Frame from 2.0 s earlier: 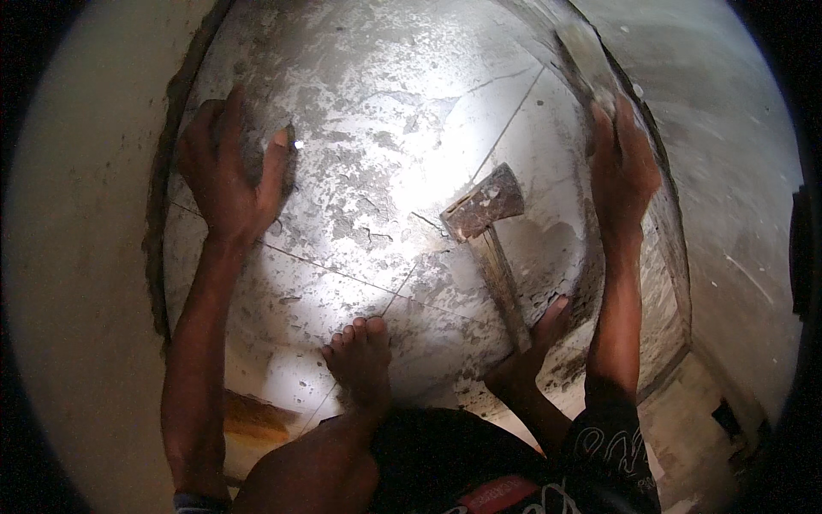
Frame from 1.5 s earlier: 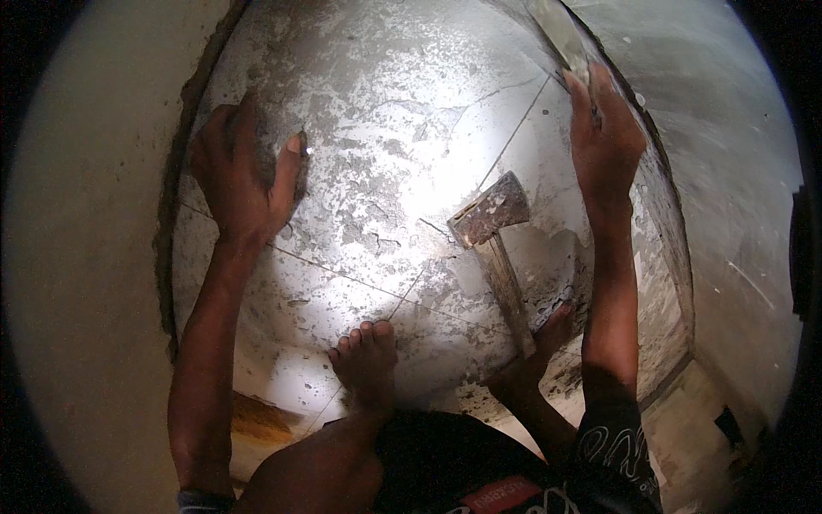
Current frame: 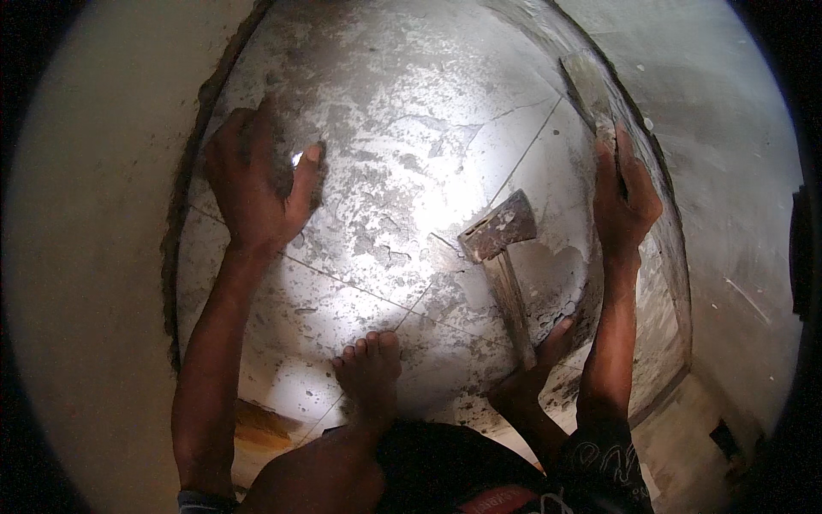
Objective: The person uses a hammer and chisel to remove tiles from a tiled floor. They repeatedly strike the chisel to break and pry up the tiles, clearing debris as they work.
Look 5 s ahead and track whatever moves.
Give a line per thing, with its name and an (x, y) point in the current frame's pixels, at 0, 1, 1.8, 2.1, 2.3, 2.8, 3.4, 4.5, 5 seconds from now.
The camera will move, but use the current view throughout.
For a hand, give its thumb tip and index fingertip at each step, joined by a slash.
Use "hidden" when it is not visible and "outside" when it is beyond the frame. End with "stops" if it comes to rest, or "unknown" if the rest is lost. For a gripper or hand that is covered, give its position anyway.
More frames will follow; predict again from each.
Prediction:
metal scraper with cement-crusted handle: (601, 116) (578, 84) (598, 96) (589, 103) (574, 73) (588, 90) (585, 93) (546, 50) (513, 18)
right hand: (598, 135)/(609, 114) (582, 118)/(594, 93) (597, 130)/(611, 107) (587, 134)/(602, 110) (576, 106)/(590, 80) (583, 120)/(595, 97) (583, 117)/(597, 94) (544, 77)/(557, 57) (516, 54)/(532, 24)

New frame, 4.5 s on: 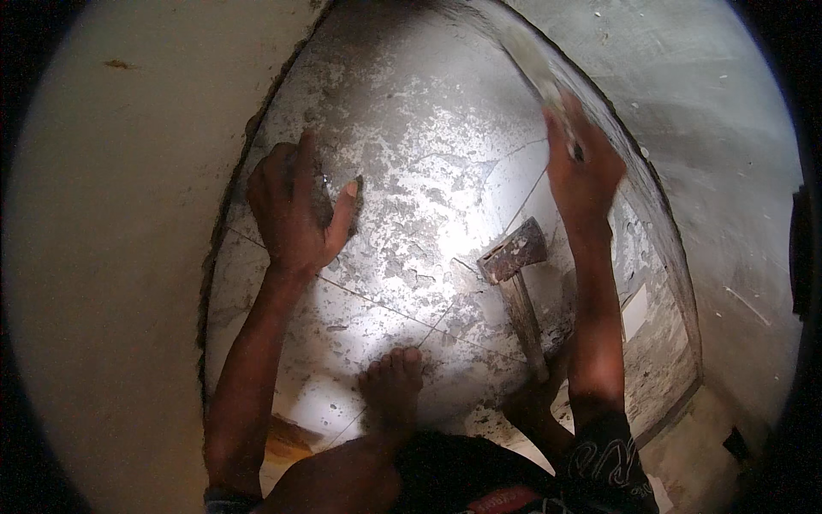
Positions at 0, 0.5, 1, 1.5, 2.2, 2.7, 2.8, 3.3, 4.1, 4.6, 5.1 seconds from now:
metal scraper with cement-crusted handle: (548, 90) (519, 62) (513, 43) (511, 61) (516, 58) (489, 33) (492, 53) (484, 31) (469, 38) (489, 33) (455, 42)
right hand: (547, 116)/(559, 96) (523, 95)/(536, 66) (527, 75)/(534, 52) (519, 86)/(525, 55) (526, 85)/(533, 55) (497, 54)/(509, 32) (496, 80)/(508, 55) (489, 51)/(497, 30) (482, 63)/(488, 41) (489, 50)/(503, 29) (463, 68)/(472, 42)

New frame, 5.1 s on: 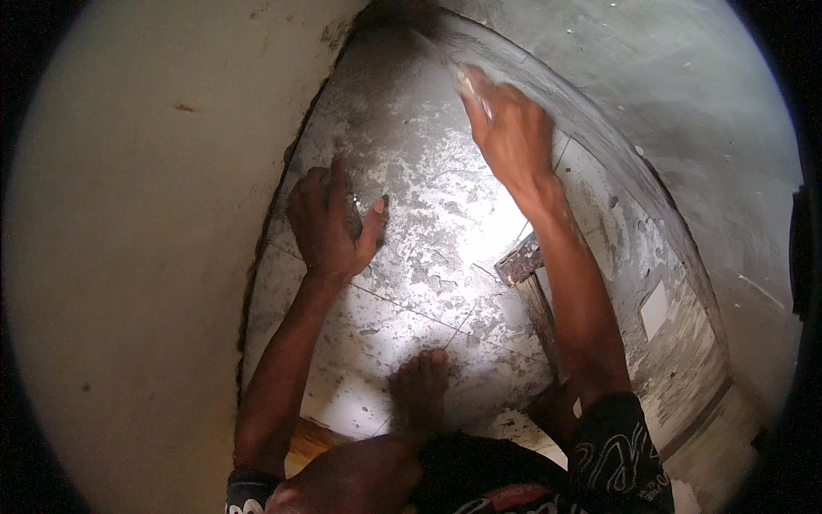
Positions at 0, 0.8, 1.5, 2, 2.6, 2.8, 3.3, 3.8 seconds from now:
metal scraper with cement-crusted handle: (459, 72) (532, 98) (567, 114) (572, 134) (549, 107) (494, 68) (615, 256) (608, 267)
left hand: (376, 204)/(343, 158) (371, 207)/(337, 165) (373, 202)/(341, 158) (371, 205)/(337, 161) (366, 203)/(331, 164) (380, 196)/(344, 153) (473, 74)/(426, 54) (475, 81)/(441, 55)
right hand: (467, 95)/(473, 70) (537, 121)/(545, 94) (571, 134)/(576, 111) (568, 152)/(575, 130) (550, 130)/(558, 107) (505, 96)/(513, 66) (609, 279)/(621, 280) (600, 284)/(614, 275)

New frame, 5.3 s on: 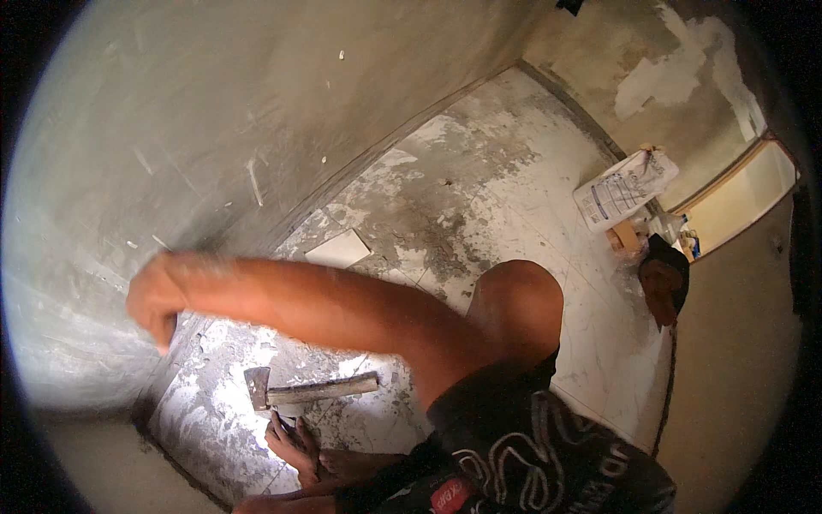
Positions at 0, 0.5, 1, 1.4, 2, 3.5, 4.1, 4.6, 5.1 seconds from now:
hatchet with wooden handle: (298, 392) (298, 392) (298, 392) (298, 392) (310, 379) (234, 424) (235, 430) (218, 408) (219, 413)
dark steel chisel: hidden hidden hidden (432, 181) (232, 428) (168, 420) stops
left hand: (299, 420)/(271, 412) (307, 462)/(283, 459) (295, 493)/(276, 495) (297, 388)/(296, 378) (220, 426)/(220, 417) (148, 415)/(149, 398) (149, 411)/(150, 397) (151, 420)/(150, 404) (149, 419)/(147, 401)
right hand: (171, 346)/(166, 333) (433, 182)/(448, 184) (458, 186)/(465, 186) (443, 172)/(446, 169) (302, 395)/(302, 374) (242, 423)/(223, 413) (221, 418)/(217, 414) (228, 416)/(212, 402) (225, 417)/(211, 405)

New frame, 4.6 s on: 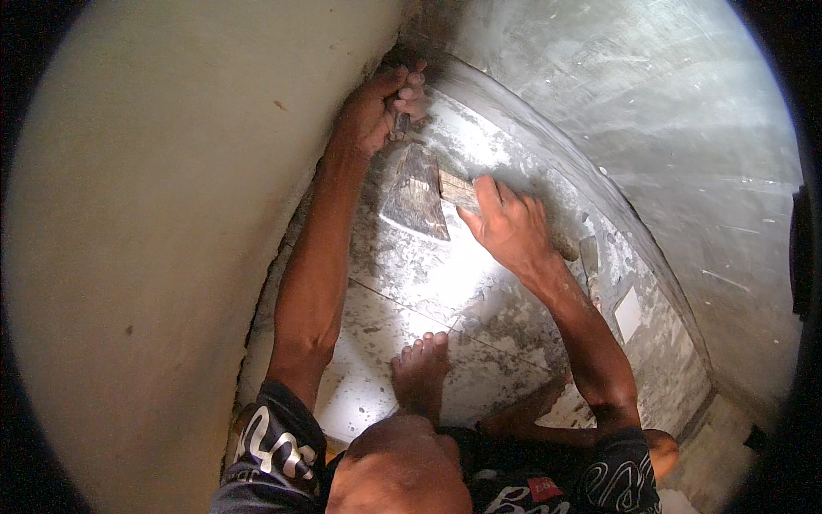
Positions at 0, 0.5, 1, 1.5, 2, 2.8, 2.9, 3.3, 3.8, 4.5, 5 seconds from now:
hatchet with wooden handle: (462, 195) (455, 197) (435, 210) (427, 243) (461, 157) (472, 185) (468, 186) (460, 150) (450, 175) (455, 166) (459, 181)
dark steel chisel: (403, 107) (405, 103) (400, 100) (394, 95) (405, 92) (404, 99) (404, 101) (411, 87) (404, 93) (406, 91) (411, 96)
left hand: (400, 72)/(422, 68) (396, 68)/(423, 61) (391, 64)/(418, 56) (384, 59)/(410, 51) (397, 61)/(420, 54) (391, 63)/(415, 56) (391, 64)/(415, 57) (402, 62)/(421, 51) (390, 56)/(402, 50) (403, 68)/(410, 62) (412, 62)/(426, 61)
right hand: (459, 216)/(479, 192) (458, 213)/(476, 192) (443, 218)/(460, 198) (434, 222)/(445, 212) (471, 167)/(483, 166) (466, 200)/(486, 184) (465, 201)/(485, 185) (459, 168)/(478, 155) (452, 186)/(474, 174) (456, 180)/(474, 162) (465, 203)/(483, 184)

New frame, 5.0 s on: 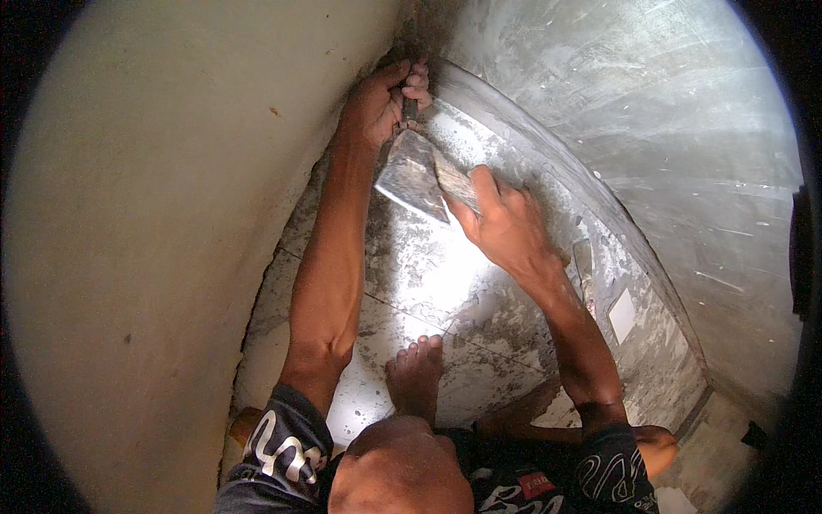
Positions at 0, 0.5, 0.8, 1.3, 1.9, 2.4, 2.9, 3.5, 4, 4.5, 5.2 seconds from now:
hatchet with wooden handle: (457, 185) (467, 199) (502, 179) (492, 177) (458, 149) (496, 184) (454, 145) (508, 187) (497, 185) (504, 191) (485, 186)
dark steel chisel: (410, 99) (416, 89) (421, 92) (423, 87) (419, 77) (418, 73) (425, 73) (416, 119) (430, 88) (423, 87) (437, 118)
left hand: (411, 65)/(425, 65) (412, 55)/(419, 62) (413, 60)/(419, 57) (416, 60)/(416, 53) (409, 54)/(414, 49) (404, 54)/(409, 49) (406, 50)/(413, 47) (412, 87)/(414, 84) (417, 66)/(414, 57) (411, 61)/(409, 57) (427, 75)/(431, 76)
right hand: (462, 207)/(481, 188) (455, 187)/(483, 169) (478, 172)/(489, 164) (472, 171)/(472, 160) (451, 148)/(450, 145) (458, 165)/(452, 159) (437, 146)/(438, 145) (489, 188)/(481, 196) (471, 189)/(464, 203) (454, 173)/(436, 190) (464, 182)/(451, 202)

